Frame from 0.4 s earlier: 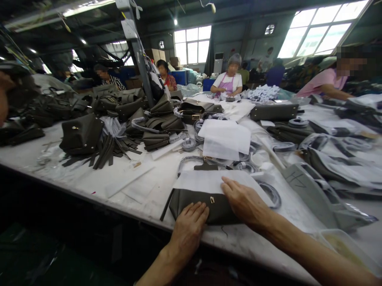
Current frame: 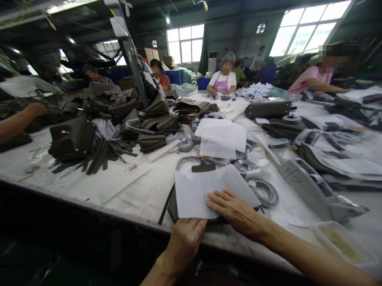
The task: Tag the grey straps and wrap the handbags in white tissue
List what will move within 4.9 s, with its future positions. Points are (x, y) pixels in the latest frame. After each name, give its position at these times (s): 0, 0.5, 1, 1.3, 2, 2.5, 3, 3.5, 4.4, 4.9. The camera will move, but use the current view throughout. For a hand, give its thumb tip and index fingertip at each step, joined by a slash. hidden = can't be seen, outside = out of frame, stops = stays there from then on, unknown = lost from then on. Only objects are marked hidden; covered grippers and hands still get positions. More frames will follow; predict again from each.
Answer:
white tissue sheet: (210, 191) (212, 195) (209, 195) (208, 193) (210, 196) (210, 194) (208, 197) (211, 198) (212, 202) (214, 203)
left hand: (202, 230)/(211, 222) (203, 208)/(210, 202) (205, 213)/(209, 208) (208, 213)/(210, 206) (207, 216)/(210, 209) (207, 213)/(209, 214) (202, 208)/(206, 207) (205, 197)/(208, 194) (199, 180)/(197, 184) (201, 181)/(199, 184)
right hand: (222, 211)/(207, 206) (222, 216)/(206, 206) (215, 200)/(210, 202) (211, 200)/(209, 203) (216, 204)/(213, 207) (218, 206)/(214, 208) (209, 197)/(207, 201) (209, 182)/(208, 185) (205, 177)/(212, 186) (209, 173)/(213, 163)

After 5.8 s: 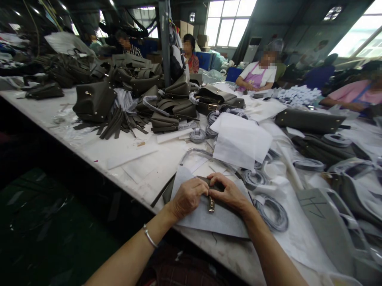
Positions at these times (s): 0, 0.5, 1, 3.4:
olive handbag with gold clasp: (209, 204) (206, 203) (208, 202) (189, 191)
left hand: (199, 187)/(206, 194) (209, 224)/(216, 211) (212, 227)/(217, 211) (204, 216)/(214, 210)
right hand: (210, 192)/(213, 187) (210, 192)/(212, 188) (212, 190)/(211, 192) outside/(244, 282)

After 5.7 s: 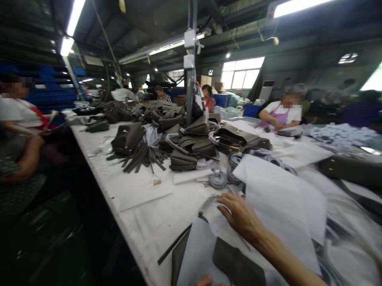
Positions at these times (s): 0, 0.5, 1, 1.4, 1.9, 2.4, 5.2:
white foam strip: (146, 197) (146, 196) (193, 183) outside outside outside outside
right hand: (222, 206)/(217, 204) (156, 202)/(147, 192) (200, 188)/(196, 187) outside/(242, 277) outside/(237, 285) outside/(232, 284) (160, 198)/(157, 196)

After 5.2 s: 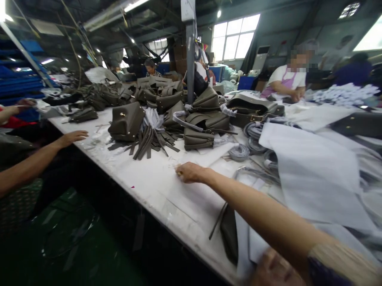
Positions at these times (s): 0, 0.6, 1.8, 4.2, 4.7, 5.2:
olive handbag with gold clasp: (257, 242) (257, 242) (257, 242) (273, 235) (273, 233) (282, 246)
white tissue sheet: (257, 242) (257, 242) (257, 242) (257, 242) (257, 242) (305, 241)
white foam strip: (272, 246) (295, 258) (317, 266) (313, 259) (316, 259) (339, 262)
left hand: outside/(316, 280) outside/(318, 270) (314, 283)/(328, 272) outside/(330, 269) (298, 280)/(327, 270) (315, 271)/(337, 269)
right hand: (185, 179)/(180, 177) outside/(312, 262) outside/(354, 281) unknown

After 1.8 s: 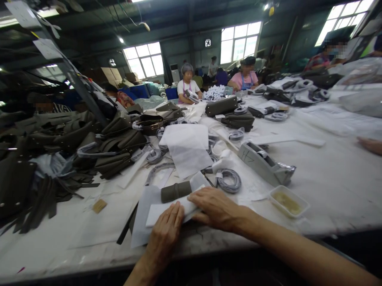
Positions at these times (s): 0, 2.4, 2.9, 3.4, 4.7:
white tissue sheet: (170, 207) (170, 207) (170, 207) (183, 196) (170, 205)
white foam strip: (176, 208) (184, 205) (184, 204) (187, 197) (182, 203)
white foam strip: hidden hidden hidden (209, 236) (179, 232)
left hand: (175, 219)/(184, 207) (184, 227)/(188, 204) (177, 224)/(189, 206) (175, 212)/(189, 201) (186, 219)/(190, 203)

